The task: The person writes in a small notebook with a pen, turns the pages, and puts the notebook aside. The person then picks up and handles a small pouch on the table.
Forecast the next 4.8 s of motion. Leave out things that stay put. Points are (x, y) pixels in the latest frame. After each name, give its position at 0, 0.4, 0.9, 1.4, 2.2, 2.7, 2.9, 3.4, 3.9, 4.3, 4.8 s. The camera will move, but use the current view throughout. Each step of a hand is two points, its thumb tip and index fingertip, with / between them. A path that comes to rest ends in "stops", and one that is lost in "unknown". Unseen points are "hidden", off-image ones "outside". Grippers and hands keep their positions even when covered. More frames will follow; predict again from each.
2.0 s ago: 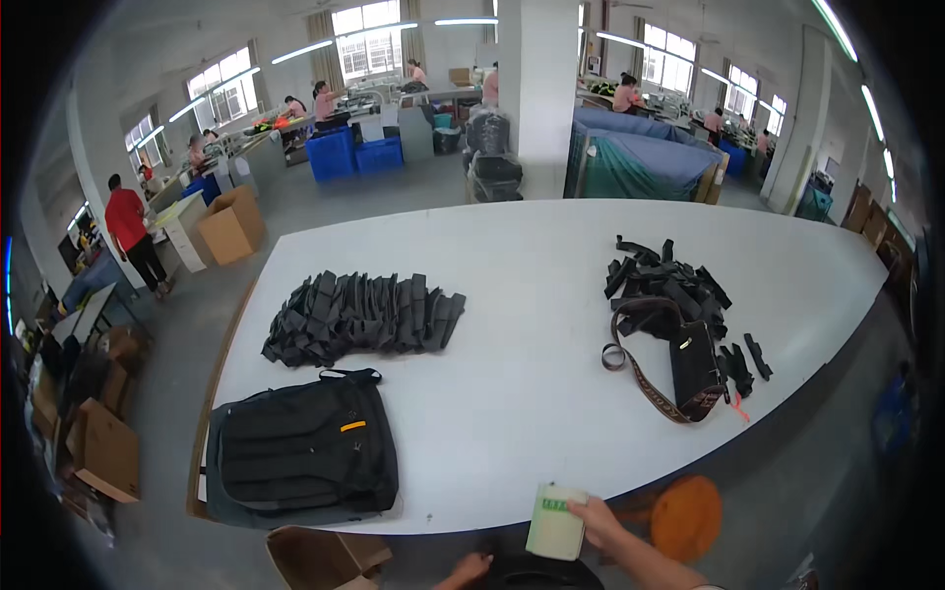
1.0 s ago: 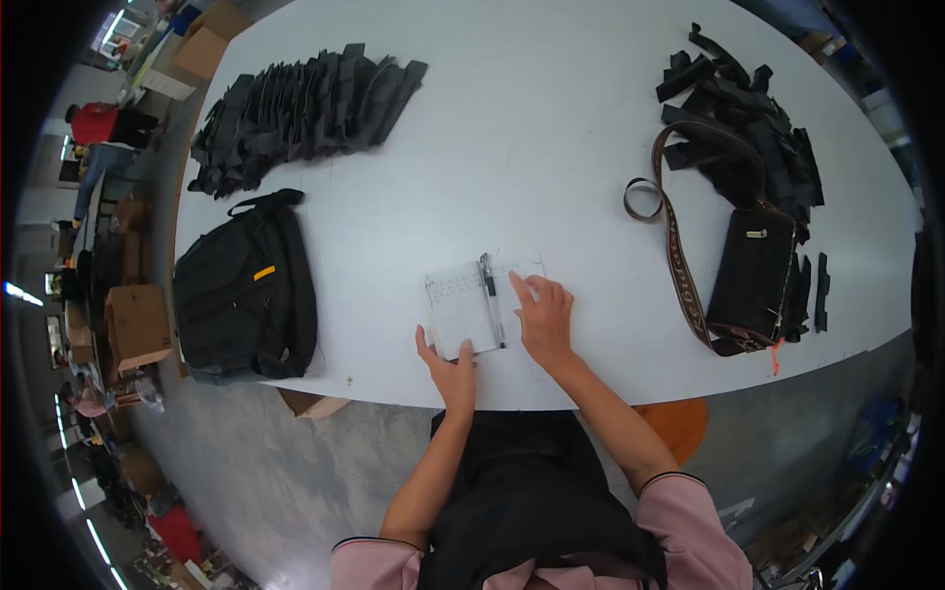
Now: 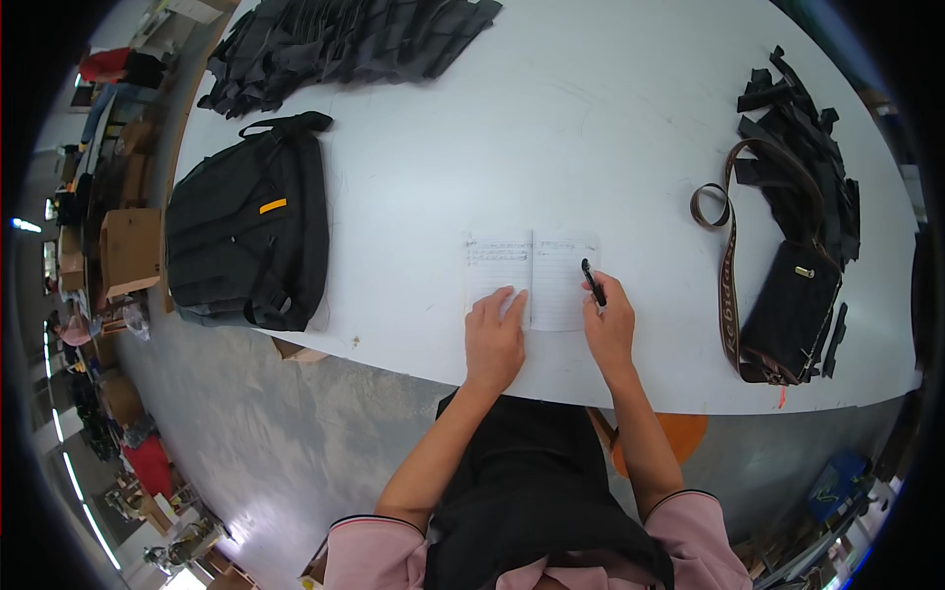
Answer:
clear pen with black cap: (600, 298) (587, 300) (588, 300) (569, 301) (528, 307) (548, 316) (573, 323) (570, 315) stops
left hand: (513, 325)/(522, 294) (513, 327)/(524, 295) (513, 320)/(472, 293) (513, 320)/(520, 286) (497, 288)/(504, 286) (501, 302)/(509, 284) (530, 307)/(541, 278) (535, 307)/(543, 273) (536, 307)/(543, 271) (535, 308)/(543, 271) (528, 307)/(538, 277)
right hand: (591, 299)/(592, 277) (575, 302)/(579, 278) (576, 299)/(579, 277) (556, 299)/(559, 283) (527, 309)/(521, 296) (549, 297)/(558, 283) (547, 296)/(565, 280) (552, 281)/(563, 276) (551, 279)/(562, 274) (552, 280)/(563, 275) (542, 296)/(549, 278)

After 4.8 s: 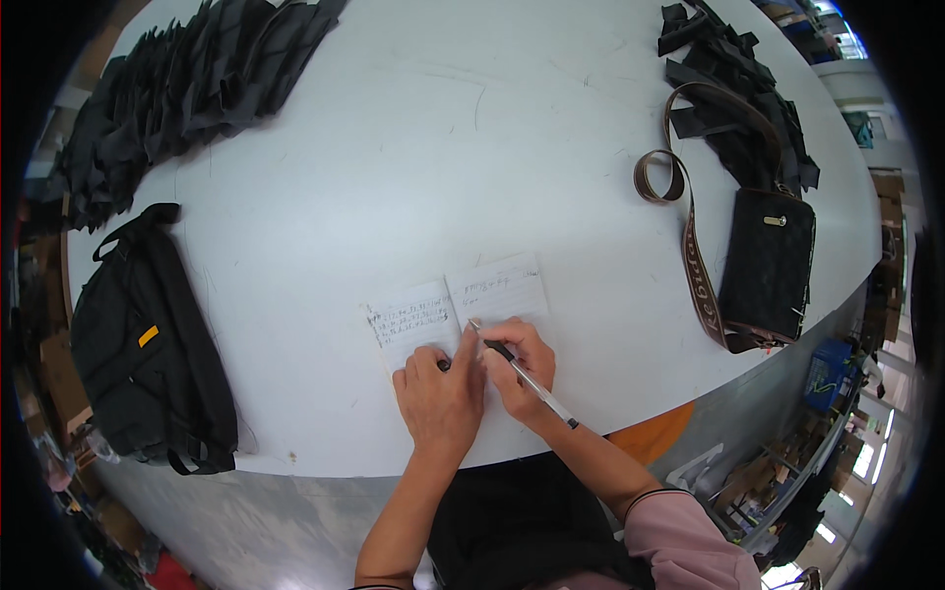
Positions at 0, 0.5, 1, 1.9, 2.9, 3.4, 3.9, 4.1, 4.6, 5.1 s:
clear pen with black cap: (524, 376) (493, 385) (479, 388) (459, 396) (445, 394) (443, 391) (444, 391) stops
left hand: (472, 365)/(473, 329) (443, 378)/(437, 353) (440, 387)/(430, 365) (438, 393)/(426, 385) (437, 394)/(424, 398) stops
right hand: (485, 354)/(488, 331) (456, 364)/(462, 345) (450, 361)/(448, 343) (420, 369)/(421, 356) (408, 363)/(412, 357) stops

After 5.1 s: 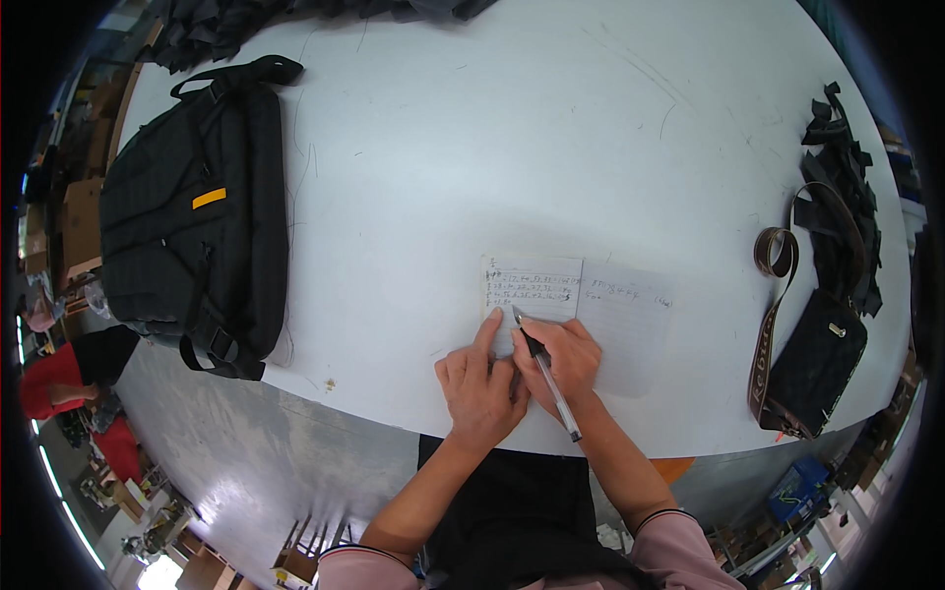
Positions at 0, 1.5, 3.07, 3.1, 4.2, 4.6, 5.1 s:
clear pen with black cap: (546, 373) (617, 398) (587, 401) (588, 400) (611, 370) (606, 364) (603, 351)
left hand: (515, 371)/(507, 369) (535, 350)/(532, 329) (522, 339)/(540, 326) (520, 339)/(537, 324) (516, 343)/(460, 292) stops
right hand: (517, 330)/(527, 325) (598, 376)/(594, 354) (575, 392)/(566, 376) (577, 393)/(568, 376) (593, 374)/(603, 344) (591, 369)/(599, 339) (593, 358)/(596, 330)

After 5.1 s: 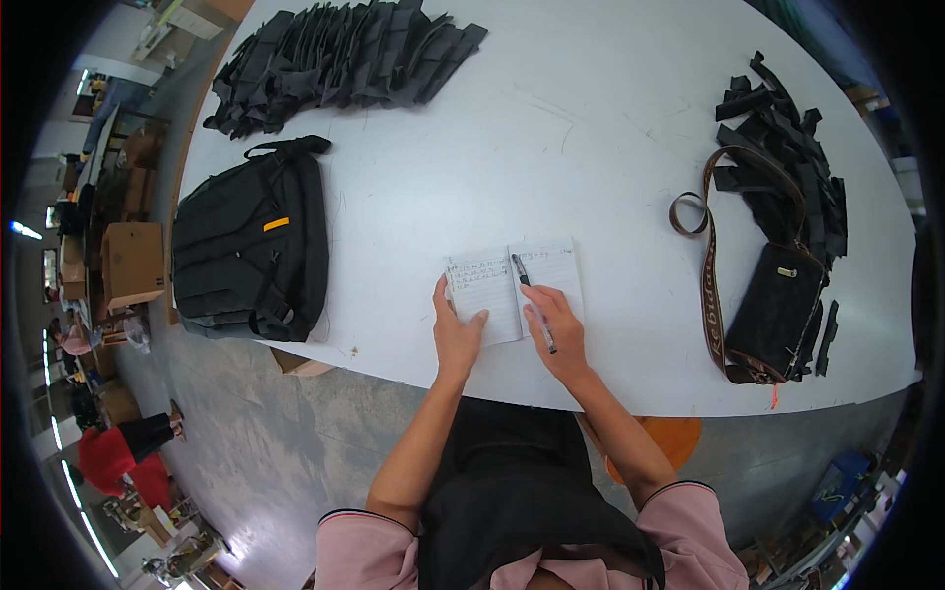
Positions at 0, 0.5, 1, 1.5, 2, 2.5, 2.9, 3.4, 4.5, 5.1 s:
small green-covered notebook: (515, 292) (514, 293) (515, 292) (514, 290) (514, 291) (515, 290) (514, 291) (515, 296) (505, 326) (482, 367)
clear pen with black cap: (533, 302) (525, 296) (524, 294) (525, 294) (520, 293) (520, 292) (519, 291) (517, 296) (510, 323) (485, 365)
left hand: (483, 313)/(444, 279) (482, 311)/(446, 275) (483, 310)/(445, 273) (481, 309)/(445, 273) (481, 309)/(446, 272) (482, 309)/(446, 271) (482, 308)/(446, 271) (480, 310)/(446, 272) (474, 337)/(467, 319) (450, 376)/(441, 352)
right hand: (533, 313)/(528, 289) (537, 325)/(517, 284) (542, 320)/(514, 282) (544, 317)/(516, 281) (543, 319)/(516, 281) (536, 316)/(519, 280) (532, 317)/(519, 278) (561, 303)/(586, 264) (535, 334)/(537, 309) (517, 377)/(521, 351)

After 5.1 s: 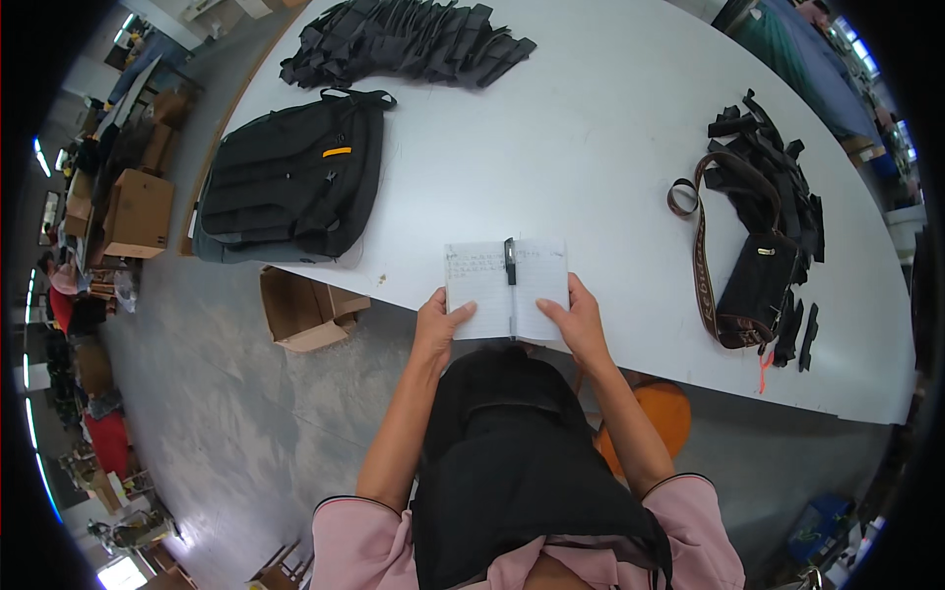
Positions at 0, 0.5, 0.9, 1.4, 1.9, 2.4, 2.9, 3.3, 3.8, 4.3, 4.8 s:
small green-covered notebook: (509, 291) (485, 314) (478, 324) (485, 324) (487, 320) (495, 312) stops
clear pen with black cap: (512, 289) (487, 314) (479, 324) (484, 326) (486, 321) (497, 310) (509, 305) (517, 320) (508, 320) (520, 316) (517, 313)
left hand: (476, 304)/(467, 286) (455, 329)/(447, 310) (449, 340)/(440, 320) (453, 341)/(445, 321) (458, 338)/(449, 319) (473, 331)/(464, 319) (477, 332)/(465, 323) (479, 331)/(465, 323) (465, 326)/(468, 322) (459, 323)/(467, 319) (485, 324)/(469, 319)
right hand: (541, 300)/(544, 283) (515, 325)/(520, 306) (509, 333)/(513, 313) (516, 335)/(520, 313) (520, 330)/(528, 303) (525, 311)/(521, 274) (514, 317)/(512, 278) (499, 335)/(510, 312) (491, 340)/(507, 311) (502, 328)/(510, 314) (499, 319)/(514, 309)

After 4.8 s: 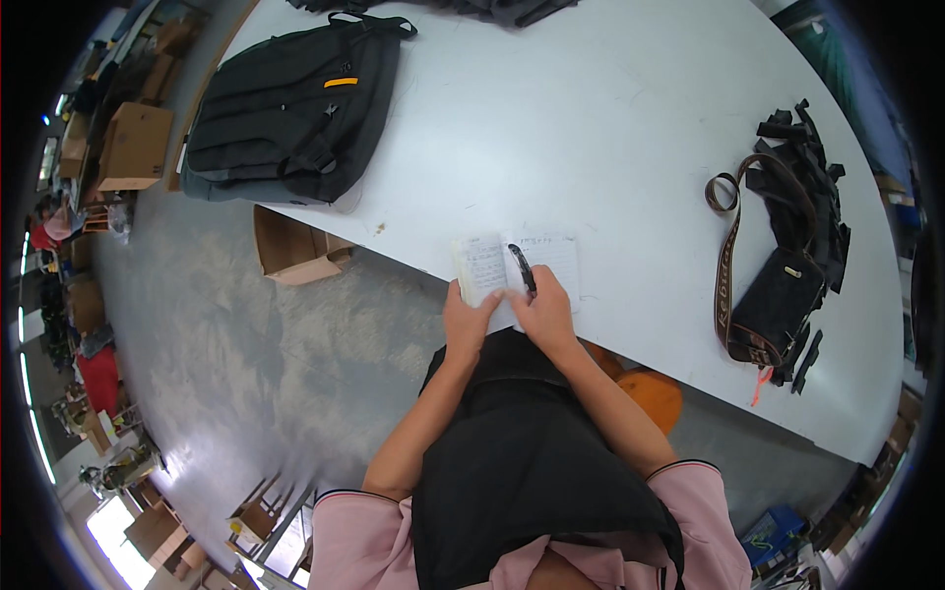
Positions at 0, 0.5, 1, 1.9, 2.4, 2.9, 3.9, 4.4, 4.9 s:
clear pen with black cap: (532, 288) (577, 273) stops
left hand: (494, 292)/(476, 283) (480, 286)/(468, 276) (480, 286)/(468, 275) (476, 299)/(467, 274) (474, 301)/(466, 276) (474, 303)/(466, 274) (474, 298)/(463, 273) stops
right hand: (510, 291)/(527, 280) (558, 269)/(561, 276) stops

